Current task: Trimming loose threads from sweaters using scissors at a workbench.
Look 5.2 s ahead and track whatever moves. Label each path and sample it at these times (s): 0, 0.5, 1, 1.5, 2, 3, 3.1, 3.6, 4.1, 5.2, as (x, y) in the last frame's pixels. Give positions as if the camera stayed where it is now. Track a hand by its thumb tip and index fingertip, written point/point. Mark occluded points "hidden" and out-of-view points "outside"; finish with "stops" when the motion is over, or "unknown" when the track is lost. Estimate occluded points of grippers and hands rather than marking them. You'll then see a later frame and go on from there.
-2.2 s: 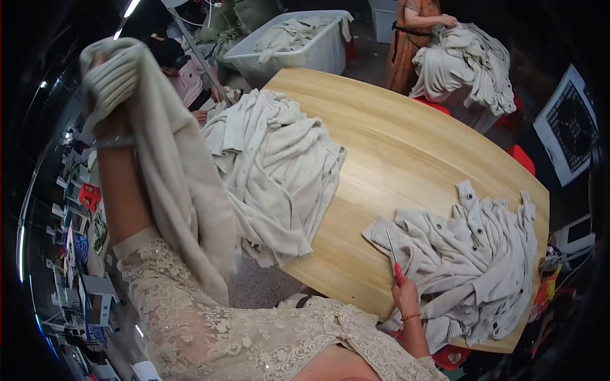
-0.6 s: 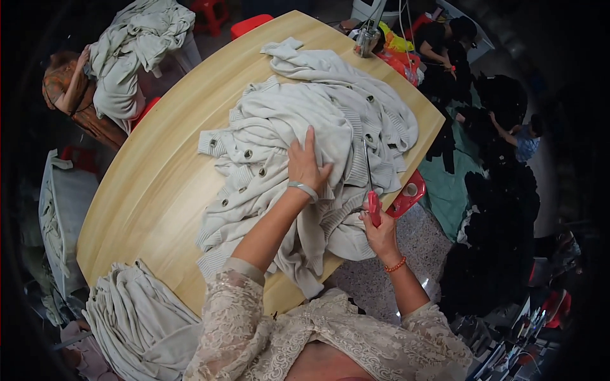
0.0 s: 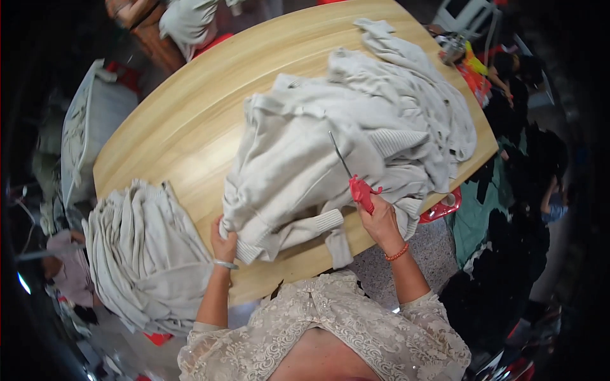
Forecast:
red-handled scissors: (355, 183) (337, 188) (335, 227) (314, 264) (270, 227) (254, 229) (257, 231) (292, 251) (293, 248) (316, 263)
light grey buttoned cardigan: (295, 167) (293, 207) (298, 200) (297, 201) (299, 195) (295, 197) (296, 198) (293, 197) (292, 196) (285, 194)
left hand: (231, 232)/(224, 216) (234, 204)/(229, 192) (228, 172)/(234, 162) (221, 195)/(213, 186) (227, 188)/(227, 182) (241, 206)/(241, 203) (239, 205)/(240, 202) (260, 221)/(257, 218) (250, 218)/(251, 216) (277, 258)/(259, 250)
right hand: (360, 203)/(364, 201) (332, 211)/(341, 201) (341, 241)/(346, 233) (328, 268)/(325, 259) (283, 240)/(285, 234) (265, 242)/(269, 235) (268, 244)/(272, 237) (304, 262)/(304, 253) (307, 259)/(305, 249) (331, 270)/(327, 261)

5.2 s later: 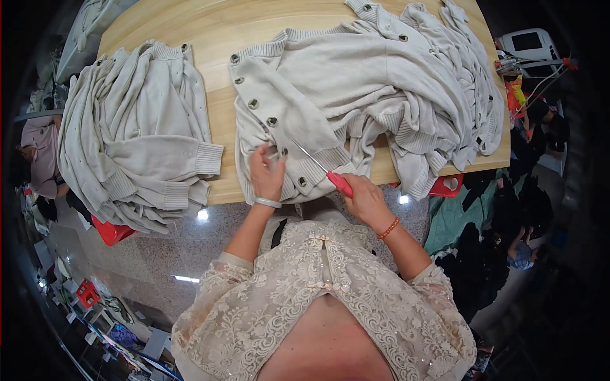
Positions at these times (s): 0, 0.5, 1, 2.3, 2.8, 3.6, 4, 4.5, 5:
red-handled scissors: (331, 176) (330, 181) (361, 188) (373, 138) (315, 121) (285, 93) (259, 148) (336, 204) (333, 173)
light grey buttoned cardigan: (307, 103) (307, 105) (311, 109) (289, 85) (244, 136) (238, 137) (224, 137) (251, 149) (249, 146)
left hand: (283, 160)/(266, 145) (286, 151)/(285, 159) (261, 158)/(263, 160) (212, 51)/(208, 58) (229, 78)/(233, 59) (204, 92)/(205, 90) (150, 111)/(153, 104) (229, 100)/(219, 77) (254, 132)/(234, 108)
right hand: (344, 190)/(343, 179) (343, 199)/(345, 193) (367, 203)/(366, 187) (364, 183)/(367, 152) (324, 142)/(330, 130) (272, 140)/(283, 122) (270, 181)/(278, 169) (343, 216)/(351, 210) (348, 182)/(351, 165)

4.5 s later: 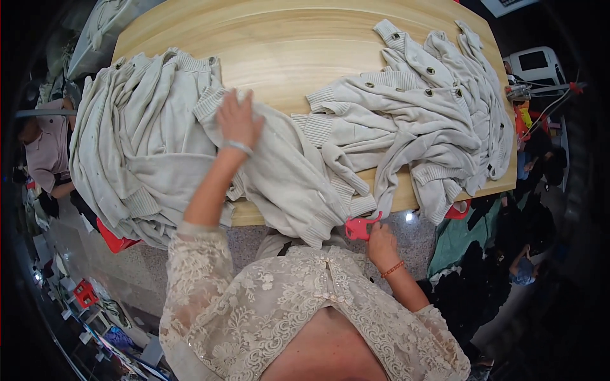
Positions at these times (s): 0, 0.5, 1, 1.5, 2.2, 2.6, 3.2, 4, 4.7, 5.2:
red-handled scissors: (358, 228) (363, 201) (332, 189) (303, 118) (314, 134) (352, 207) (353, 216) (368, 207) (339, 165) (415, 172)
light grey buttoned cardigan: (281, 171) (279, 171) (277, 165) (271, 145) (275, 143) (276, 142) (277, 146) (277, 152) (64, 184) (126, 108)
left hand: (260, 120)/(251, 95) (285, 156)/(267, 129) (288, 140)/(274, 111) (291, 123)/(275, 87) (288, 112)/(266, 77) (312, 184)/(311, 156) (312, 181)/(317, 160) (274, 117)/(267, 109) (26, 169)/(27, 159) (96, 93)/(84, 99)
right hand: (365, 239)/(372, 234) (376, 210)/(381, 195) (352, 205)/(349, 193) (318, 138)/(321, 129) (328, 157)/(333, 153) (371, 222)/(373, 217) (367, 233)/(371, 228) (381, 222)/(379, 213) (356, 181)/(348, 170) (409, 183)/(412, 183)

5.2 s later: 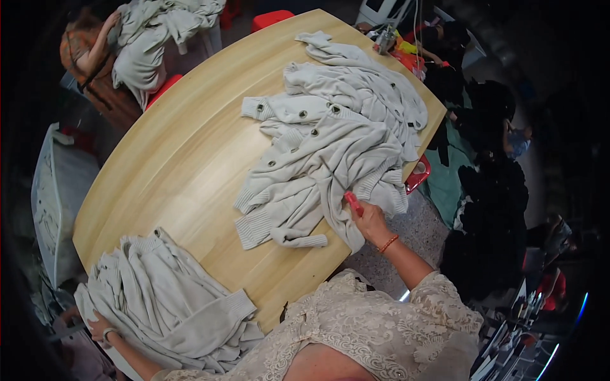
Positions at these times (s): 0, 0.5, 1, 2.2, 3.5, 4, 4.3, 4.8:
red-handled scissors: (349, 197) (359, 102) (275, 191) (228, 69) (265, 160) (260, 163) (263, 169) (294, 176)
light grey buttoned cardigan: (124, 305) (124, 336) stops
light grey buttoned cardigan: (315, 176) (312, 173) (293, 230) (265, 223) (267, 208) (267, 211) (265, 211) (270, 204)
left hand: (93, 304)/(86, 312) (264, 192)/(255, 173) (223, 270)/(218, 260) (296, 306)/(279, 289) (289, 188)/(268, 173) (285, 187)/(265, 172) (283, 186)/(263, 171) (275, 180)/(241, 164)
right hand: (352, 209)/(354, 206) (358, 131)/(364, 120) (300, 207)/(300, 198) (246, 104)/(248, 101) (283, 167)/(283, 161) (278, 171)/(279, 165) (283, 175)/(283, 168) (312, 187)/(314, 180)

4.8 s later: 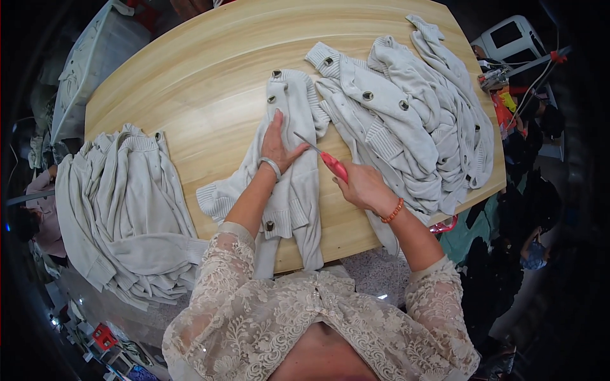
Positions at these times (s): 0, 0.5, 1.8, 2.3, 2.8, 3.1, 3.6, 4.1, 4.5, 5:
red-handled scissors: (326, 158) (340, 184) (338, 224) (359, 193) (314, 162) (299, 161) (351, 140) (353, 125) (351, 103) (335, 112)
light grey buttoned cardigan: (284, 171) (279, 183) (272, 184) (281, 182) (237, 166) (233, 165) (238, 176) (236, 149) (251, 151) (262, 191)
left hand: (307, 147)/(280, 111) (294, 165)/(285, 139) (306, 197)/(275, 162) (261, 166)/(265, 161) (253, 236)/(233, 212) (259, 264)/(244, 246) (187, 235)/(189, 228) (234, 207)/(227, 188) (239, 234)/(239, 223) (293, 196)/(293, 169)
right hand: (337, 181)/(344, 174) (352, 202)/(352, 191) (341, 243)/(347, 238) (356, 210)/(361, 217) (313, 189)/(324, 181) (300, 187)/(311, 182) (343, 173)/(349, 173) (345, 155)/(354, 157) (349, 132)/(358, 128) (344, 137)/(351, 138)

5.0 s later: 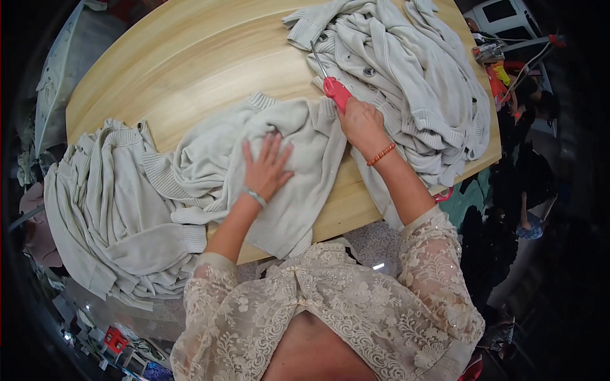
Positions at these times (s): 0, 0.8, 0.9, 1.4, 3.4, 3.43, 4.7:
red-handled scissors: (331, 85) (322, 177) (320, 173) (296, 123) (354, 188) (354, 189) (335, 239)
light grey buttoned cardigan: (257, 171) (225, 135) (224, 135) (220, 135) (252, 146) (250, 146) (249, 153)
left hand: (290, 174)/(288, 146) (292, 156)/(286, 130) unknown
right hand: (341, 110)/(349, 111) (338, 190)/(342, 180) (336, 188)/(339, 179) (316, 139)/(320, 132) (367, 204)/(368, 193) (370, 206)/(370, 195) (350, 254)/(354, 249)

